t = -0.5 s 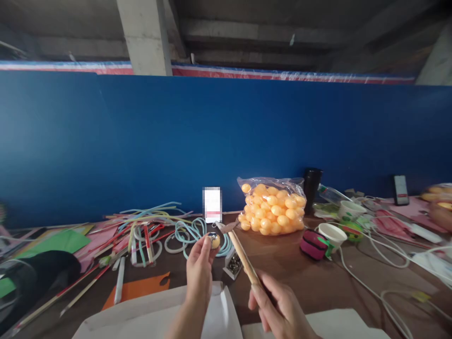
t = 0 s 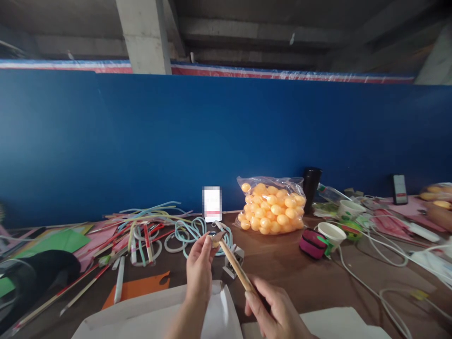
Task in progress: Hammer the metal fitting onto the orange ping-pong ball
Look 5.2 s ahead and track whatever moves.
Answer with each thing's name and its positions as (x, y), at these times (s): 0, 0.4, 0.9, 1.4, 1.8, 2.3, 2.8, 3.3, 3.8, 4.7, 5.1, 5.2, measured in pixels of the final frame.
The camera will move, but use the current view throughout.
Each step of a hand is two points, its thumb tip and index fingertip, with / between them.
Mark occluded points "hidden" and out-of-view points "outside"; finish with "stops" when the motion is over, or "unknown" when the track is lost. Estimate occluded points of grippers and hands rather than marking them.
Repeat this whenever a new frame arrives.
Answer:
right hand: (247, 291)/(240, 286) (248, 288)/(240, 281) (249, 287)/(241, 282) (251, 284)/(249, 300) (248, 289)/(240, 283) (249, 288)/(241, 281) (248, 287)/(241, 284) (249, 286)/(242, 284) (249, 287)/(242, 286) (248, 289)/(240, 284) stops

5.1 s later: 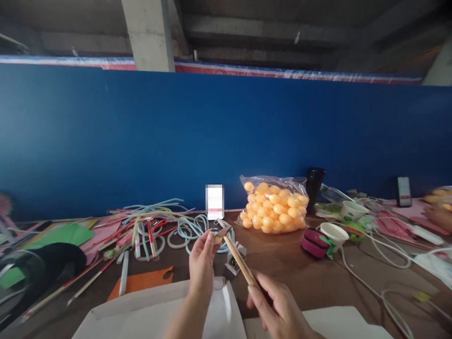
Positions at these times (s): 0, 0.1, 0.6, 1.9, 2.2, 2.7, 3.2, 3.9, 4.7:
right hand: (250, 285)/(242, 276) (250, 285)/(242, 277) (250, 285)/(242, 278) (253, 280)/(252, 296) (249, 286)/(241, 280) (251, 284)/(243, 278) (251, 281)/(244, 282) (250, 283)/(245, 286) (252, 281)/(250, 297)

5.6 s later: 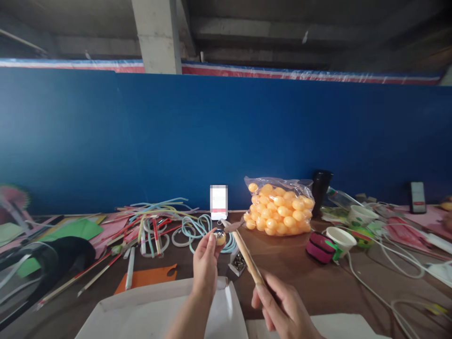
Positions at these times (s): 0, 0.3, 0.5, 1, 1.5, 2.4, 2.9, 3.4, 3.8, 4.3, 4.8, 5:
right hand: (257, 284)/(255, 300) (253, 288)/(244, 280) (254, 288)/(245, 278) (253, 288)/(244, 279) (253, 289)/(244, 280) (252, 289)/(243, 281) (256, 285)/(249, 287) (255, 286)/(248, 288) (254, 287)/(245, 278) (258, 284)/(254, 294) (254, 289)/(244, 278) (254, 287)/(245, 278)

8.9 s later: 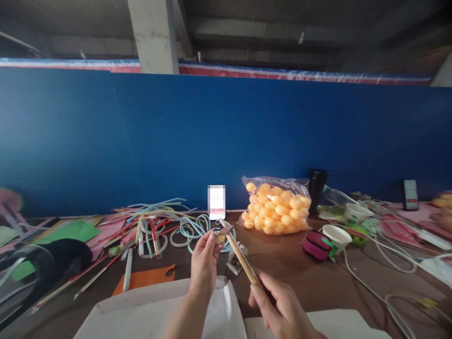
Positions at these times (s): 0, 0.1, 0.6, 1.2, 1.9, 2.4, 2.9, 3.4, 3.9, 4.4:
right hand: (253, 285)/(245, 275) (253, 283)/(245, 276) (256, 281)/(248, 278) (253, 283)/(245, 280) (255, 281)/(249, 286) (254, 283)/(245, 277) stops

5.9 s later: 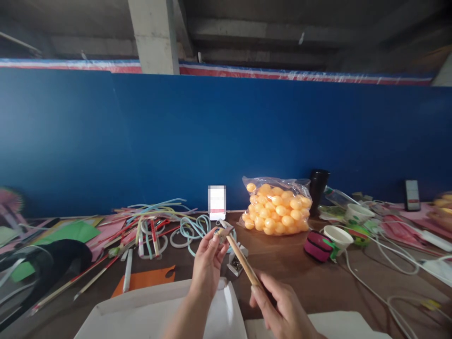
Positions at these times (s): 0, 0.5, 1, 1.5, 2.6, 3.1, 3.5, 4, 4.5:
small wooden-handled hammer: (248, 270) (247, 273) (248, 271) (247, 272) (251, 267) (273, 261) (270, 266) (274, 269) (281, 283)
orange ping-pong ball with metal fittings: (219, 236) (220, 236) (220, 236) (220, 237) (222, 236) (232, 240) stops
left hand: (219, 236)/(216, 230) (216, 236)/(215, 228) (215, 235)/(215, 227) (216, 235)/(215, 227) (218, 236)/(217, 226) (229, 241)/(227, 230) stops
right hand: (253, 286)/(245, 274) (252, 289)/(243, 279) (253, 287)/(244, 277) (253, 287)/(245, 280) (256, 282)/(248, 276) (276, 270)/(274, 288) (277, 279)/(275, 300) (278, 277)/(277, 301) (277, 279)/(270, 288)

